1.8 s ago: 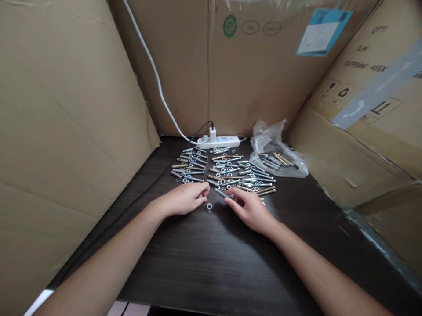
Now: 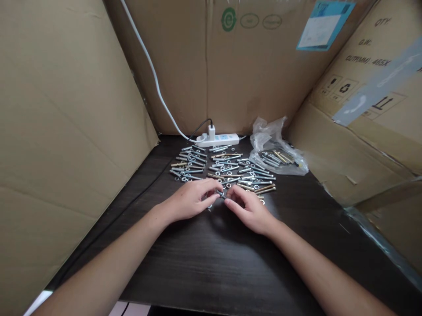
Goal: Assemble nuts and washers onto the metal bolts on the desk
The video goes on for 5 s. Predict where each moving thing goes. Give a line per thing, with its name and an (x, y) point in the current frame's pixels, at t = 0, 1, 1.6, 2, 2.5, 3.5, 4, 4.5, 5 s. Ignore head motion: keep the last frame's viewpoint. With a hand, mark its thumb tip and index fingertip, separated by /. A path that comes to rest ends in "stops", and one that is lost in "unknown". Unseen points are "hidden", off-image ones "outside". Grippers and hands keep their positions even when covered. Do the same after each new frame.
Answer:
silver sleeve anchor bolt: (224, 197) (236, 196) stops
silver hex nut: (210, 208) (207, 205) (222, 198) (222, 195) (224, 195) stops
left hand: (218, 197)/(223, 195) (211, 206)/(210, 206) (223, 202)/(224, 200) (221, 199)/(225, 197) (223, 198)/(226, 196) (223, 200)/(227, 197) (223, 197)/(225, 200) (223, 197)/(224, 201) (222, 199)/(224, 196)

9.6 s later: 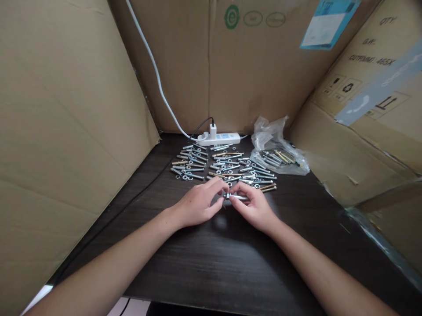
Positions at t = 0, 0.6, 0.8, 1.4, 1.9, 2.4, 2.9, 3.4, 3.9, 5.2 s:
silver sleeve anchor bolt: (237, 197) (236, 198) (237, 198) (236, 197) (234, 199) (231, 202) (232, 203) (233, 202) (234, 201) (232, 190)
silver hex nut: (228, 196) (227, 196) (228, 196) (227, 196) (226, 199) (227, 202) (229, 203) (231, 202) (230, 201) (222, 185)
left hand: (222, 200)/(228, 197) (223, 201)/(227, 197) (226, 197)/(225, 203) (221, 201)/(224, 201) (226, 203)/(226, 201) (227, 207)/(223, 206) (229, 208)/(226, 206) (229, 205)/(227, 205) (230, 209)/(229, 205) (217, 189)/(221, 184)

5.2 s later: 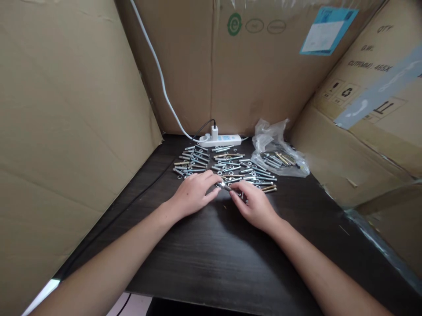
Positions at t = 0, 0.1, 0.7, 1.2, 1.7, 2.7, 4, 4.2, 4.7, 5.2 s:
silver sleeve anchor bolt: (232, 190) (233, 187) (281, 157) hidden hidden hidden hidden hidden hidden hidden
gold bolt: (270, 190) (270, 190) (270, 190) (270, 190) (258, 192) (266, 194) (257, 195) (252, 192) (234, 189) (229, 195)
gold anchor sleeve: hidden hidden (252, 197) (252, 197) (252, 197) (252, 197) (241, 197) (245, 192) (235, 189) (229, 197)
left hand: (218, 190)/(221, 184) (218, 188)/(220, 185) (212, 185)/(215, 185) (209, 184)/(212, 184) (214, 192)/(217, 195) (219, 199)/(221, 203) (221, 207)/(236, 198) (222, 206)/(238, 194) (225, 203)/(233, 177) (228, 213)/(232, 183)
right hand: (232, 194)/(228, 191) (234, 191)/(230, 188) (280, 158)/(279, 157) (276, 159)/(270, 158) (271, 189)/(266, 191) (278, 196)/(274, 194) (268, 195)/(268, 196) (263, 194)/(263, 196) (240, 200)/(240, 199) (230, 206)/(231, 208)

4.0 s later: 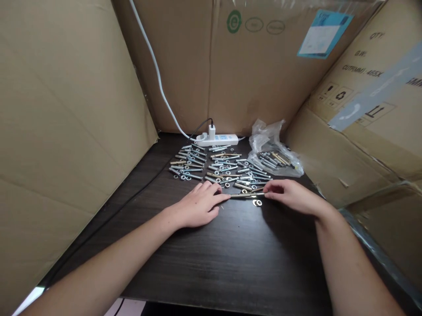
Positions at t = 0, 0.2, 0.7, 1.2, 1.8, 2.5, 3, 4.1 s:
gold bolt: (254, 195) (249, 192) (233, 189) (227, 196) (224, 192) (226, 196) stops
gold anchor sleeve: (239, 197) (242, 192) (233, 189) (227, 197) (224, 195) (226, 198) stops
left hand: (219, 207)/(233, 198) (220, 206)/(236, 194) (222, 204)/(231, 177) (226, 213)/(230, 183) (222, 207)/(227, 177) (224, 212)/(229, 179) stops
right hand: (265, 194)/(265, 196) (260, 194)/(260, 196) (238, 200)/(238, 199) (228, 206)/(229, 209) (255, 181)/(255, 186) (257, 206)/(256, 203) (259, 209)/(256, 205) (256, 207)/(257, 203)

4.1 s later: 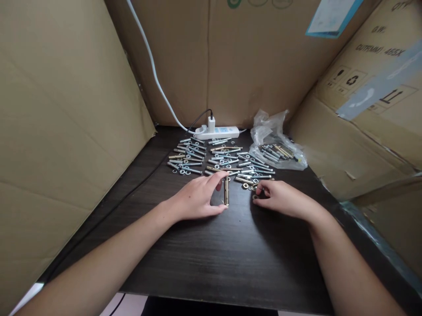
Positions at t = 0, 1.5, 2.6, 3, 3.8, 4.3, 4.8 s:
gold bolt: (226, 191) (227, 192) (234, 197) (239, 197) (239, 200) (238, 198) (236, 204)
gold anchor sleeve: (226, 193) (227, 194) (234, 200) (238, 200) (238, 203) (236, 201) (235, 206)
gold flat washer: (256, 197) (254, 201) (239, 178) (245, 179) (245, 184) (244, 186) (242, 192)
left hand: (224, 208)/(228, 176) (224, 209)/(229, 178) (230, 215)/(241, 181) (233, 213)/(245, 180) (231, 215)/(248, 182) (231, 213)/(246, 179) (229, 217)/(246, 189)
right hand: (257, 201)/(258, 197) (256, 203)/(258, 202) (241, 177)/(242, 189) (244, 177)/(247, 191) (243, 180)/(247, 194) (242, 181)/(249, 193) (240, 187)/(243, 193)

